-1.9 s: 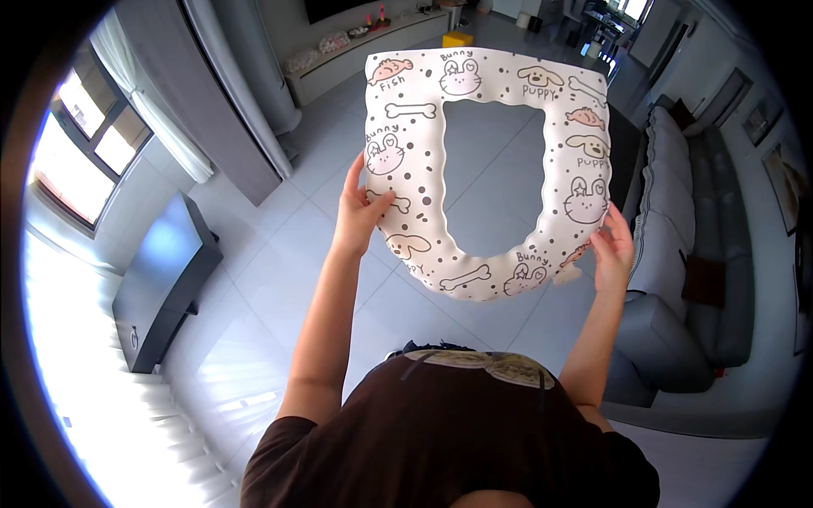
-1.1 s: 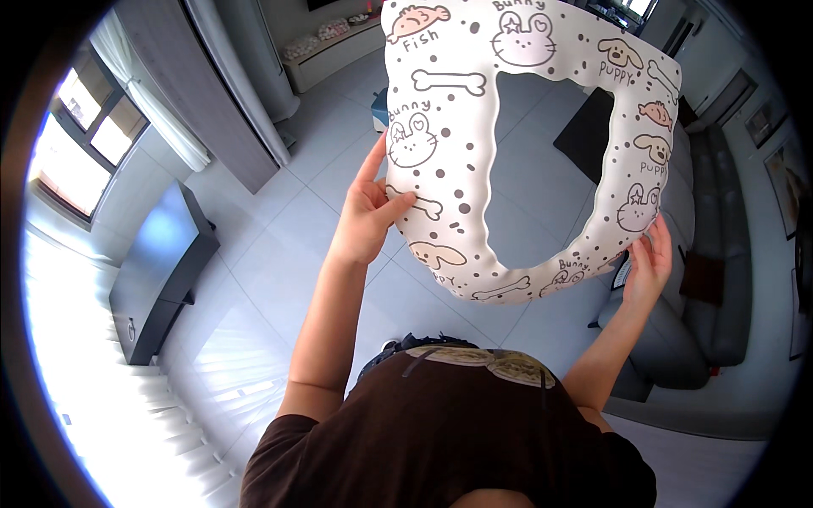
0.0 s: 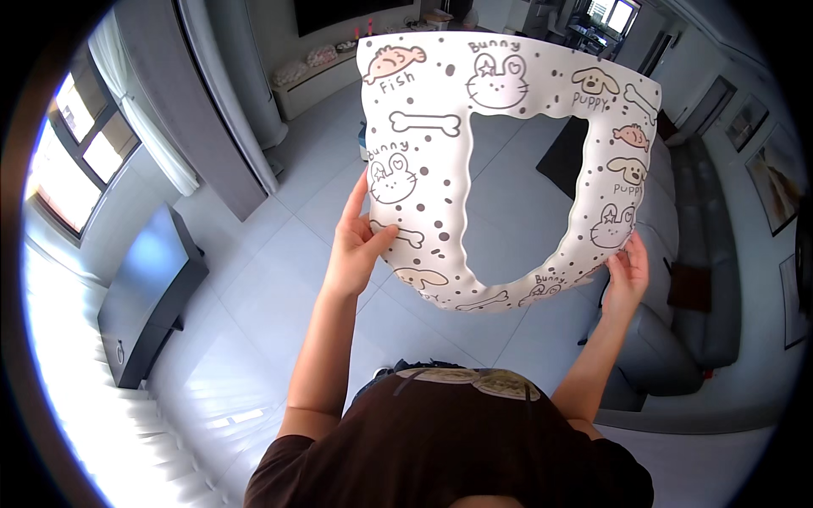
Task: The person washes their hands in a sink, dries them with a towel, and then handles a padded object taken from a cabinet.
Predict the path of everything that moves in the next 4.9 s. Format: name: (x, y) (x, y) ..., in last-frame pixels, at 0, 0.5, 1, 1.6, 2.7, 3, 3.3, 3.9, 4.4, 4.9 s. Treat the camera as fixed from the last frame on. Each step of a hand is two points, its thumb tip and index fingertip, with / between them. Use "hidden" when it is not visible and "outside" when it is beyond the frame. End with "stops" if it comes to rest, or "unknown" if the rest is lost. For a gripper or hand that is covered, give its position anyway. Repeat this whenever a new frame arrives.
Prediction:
white cartoon-print padded toilet seat cover: (600, 190) (587, 191) (536, 177) (559, 162) (569, 171) (573, 172) (562, 149) (567, 153) (572, 170) (511, 163)
left hand: (397, 224)/(372, 171) (380, 217)/(355, 181) (410, 133)/(376, 108) (554, 207)/(536, 168) (499, 245)/(525, 213) (512, 233)/(529, 195) (519, 230)/(529, 176) (513, 253)/(519, 195) (507, 230)/(524, 192) (515, 253)/(538, 210)
right hand: (613, 253)/(630, 228) (619, 258)/(629, 223) (551, 219)/(541, 194) (571, 202)/(542, 178) (609, 224)/(573, 196) (525, 266)/(516, 217) (580, 220)/(540, 188) (597, 217)/(566, 189) (546, 238)/(525, 212) (572, 228)/(540, 207)

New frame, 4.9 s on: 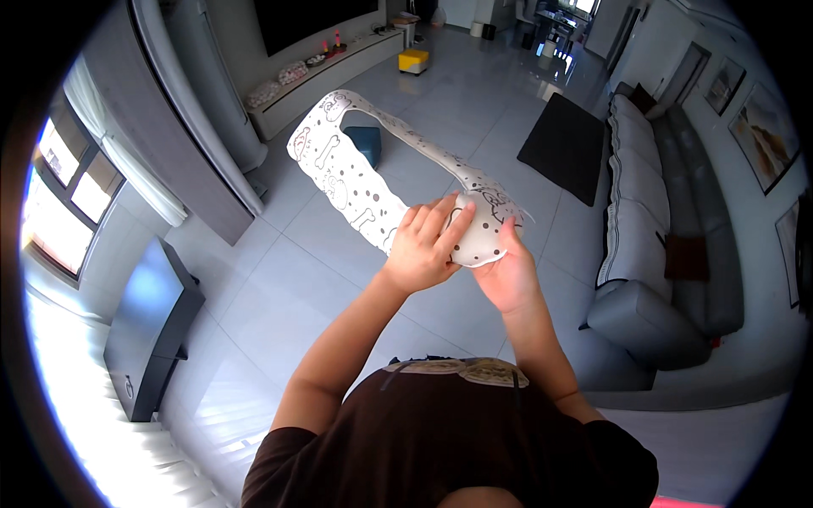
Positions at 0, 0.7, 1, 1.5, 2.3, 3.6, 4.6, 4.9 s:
white cartoon-print padded toilet seat cover: (445, 160) (412, 167) (398, 198) (386, 210) (451, 219) (475, 212) (453, 165) (458, 152)
left hand: (461, 244)/(472, 201) (435, 218)/(450, 184) (455, 218)/(462, 186) (444, 257)/(469, 206) (439, 230)/(442, 185) (450, 272)/(464, 204) (467, 248)/(475, 186) (441, 238)/(454, 199)
right hand: (514, 213)/(481, 198) (530, 213)/(492, 208) (475, 233)/(471, 210) (513, 221)/(489, 206) (524, 235)/(496, 206) (492, 217)/(475, 199) (485, 225)/(467, 202) (514, 204)/(469, 184)

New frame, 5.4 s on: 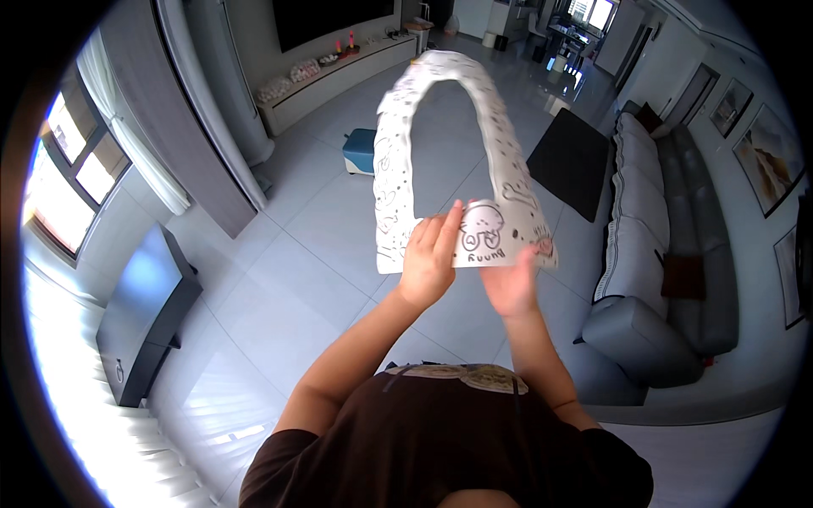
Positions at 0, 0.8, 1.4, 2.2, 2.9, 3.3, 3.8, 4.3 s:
white cartoon-print padded toilet seat cover: (506, 159) (473, 232) (491, 235) (482, 228) (473, 235) (469, 228) (453, 231) (468, 233)
left hand: (443, 239)/(456, 199) (433, 263)/(453, 218) (462, 252)/(465, 215) (441, 280)/(454, 222) (454, 236)/(460, 205) (433, 261)/(446, 219) (360, 250)/(310, 195) unknown
right hand: (528, 236)/(495, 204) (536, 227)/(494, 209) (481, 231)/(456, 230) (514, 239)/(467, 217) (484, 250)/(475, 224) (521, 233)/(482, 211) (536, 230)/(511, 207) (551, 242)/(533, 214)

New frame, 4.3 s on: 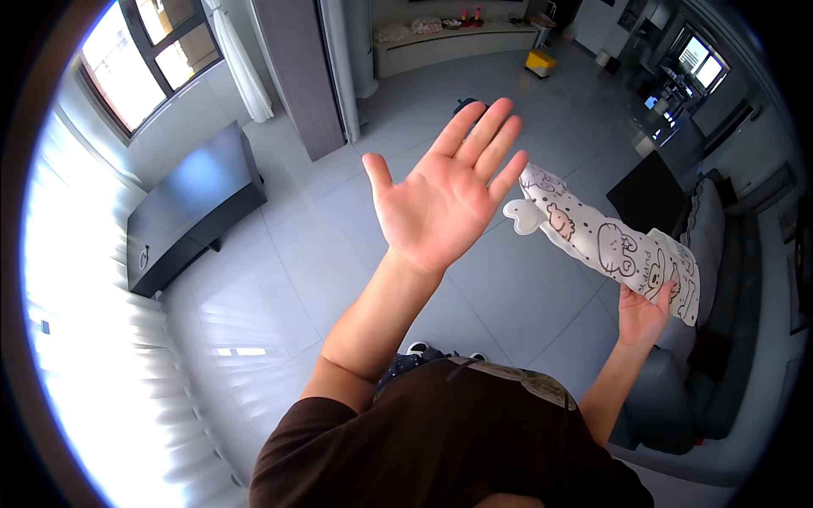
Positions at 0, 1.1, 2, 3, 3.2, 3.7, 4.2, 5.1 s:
white cartoon-print padded toilet seat cover: (610, 244) (513, 194) (537, 239) (579, 210) (583, 207) (575, 207) (588, 227) (589, 240)
right hand: (671, 279)/(664, 251) (610, 257)/(653, 236) (646, 247)/(625, 219) (605, 245)/(581, 217) (608, 246)/(583, 216) (566, 249)/(558, 228) (603, 256)/(573, 227) (592, 264)/(557, 222)

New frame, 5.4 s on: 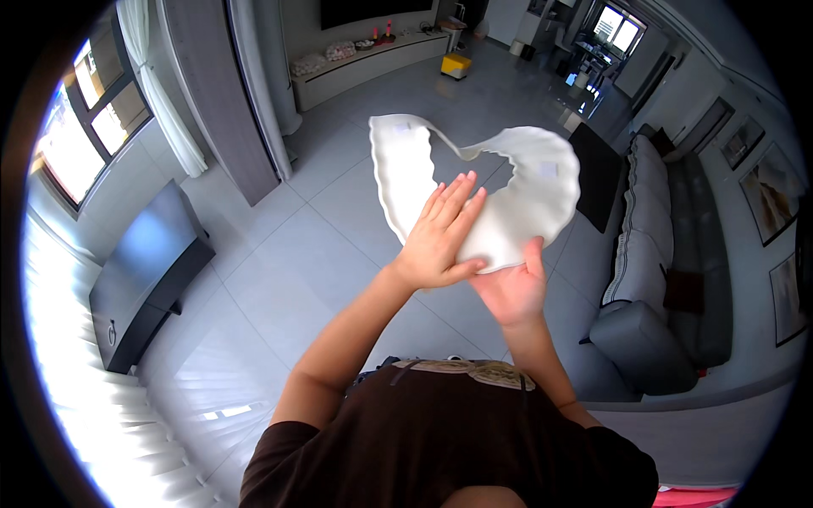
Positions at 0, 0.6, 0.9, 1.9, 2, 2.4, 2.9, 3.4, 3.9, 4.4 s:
white cartoon-print padded toilet seat cover: (502, 216) (426, 212) (417, 220) (429, 215) (429, 219) (497, 224) (512, 202) (513, 196) (515, 197) (501, 206)
left hand: (488, 263)/(483, 187) (526, 271)/(506, 183) (508, 252)/(508, 193) (531, 253)/(510, 167) (529, 255)/(506, 171) (504, 259)/(485, 180) (512, 248)/(493, 178) (481, 251)/(487, 185) (499, 268)/(499, 199) (484, 294)/(486, 208)
right hand: (537, 228)/(494, 200) (534, 287)/(489, 215) (551, 235)/(510, 202) (557, 229)/(501, 186) (555, 224)/(508, 185) (555, 220)/(513, 192) (556, 219)/(511, 184) (559, 221)/(525, 186) (543, 219)/(505, 194) (547, 214)/(510, 192)

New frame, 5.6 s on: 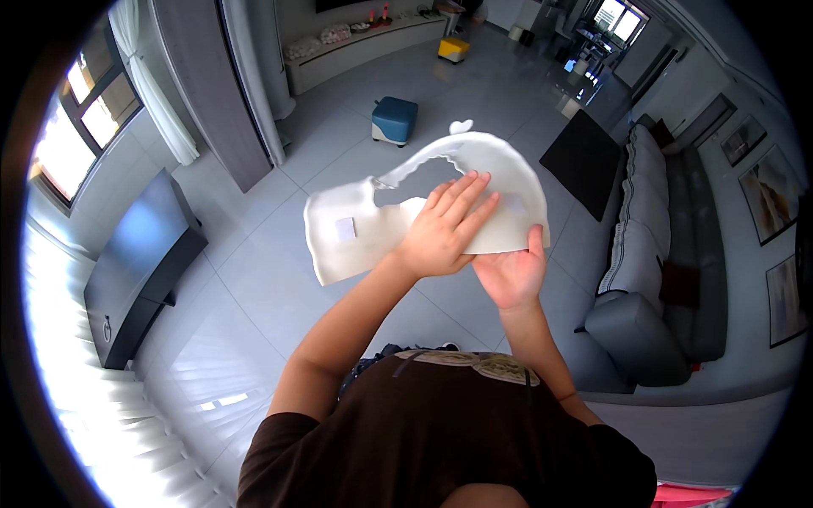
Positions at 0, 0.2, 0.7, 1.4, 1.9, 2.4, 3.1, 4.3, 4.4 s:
white cartoon-print padded toilet seat cover: (406, 222) (396, 219) (410, 214) (493, 222) (476, 209) (503, 203) (514, 227) (495, 216) (502, 217)
left hand: (476, 235)/(496, 192) (456, 225)/(480, 186) (469, 219)/(492, 182) (448, 236)/(474, 196) (428, 209)/(442, 178) (414, 208)/(426, 179) (470, 265)/(508, 217) (456, 250)/(468, 203) (447, 241)/(453, 201)
right hand: (544, 217)/(507, 186) (535, 212)/(503, 184) (500, 238)/(485, 192) (532, 213)/(491, 188) (548, 211)/(517, 183) (578, 211)/(546, 183) (520, 239)/(497, 215) (545, 223)/(512, 199) (556, 228)/(528, 203)

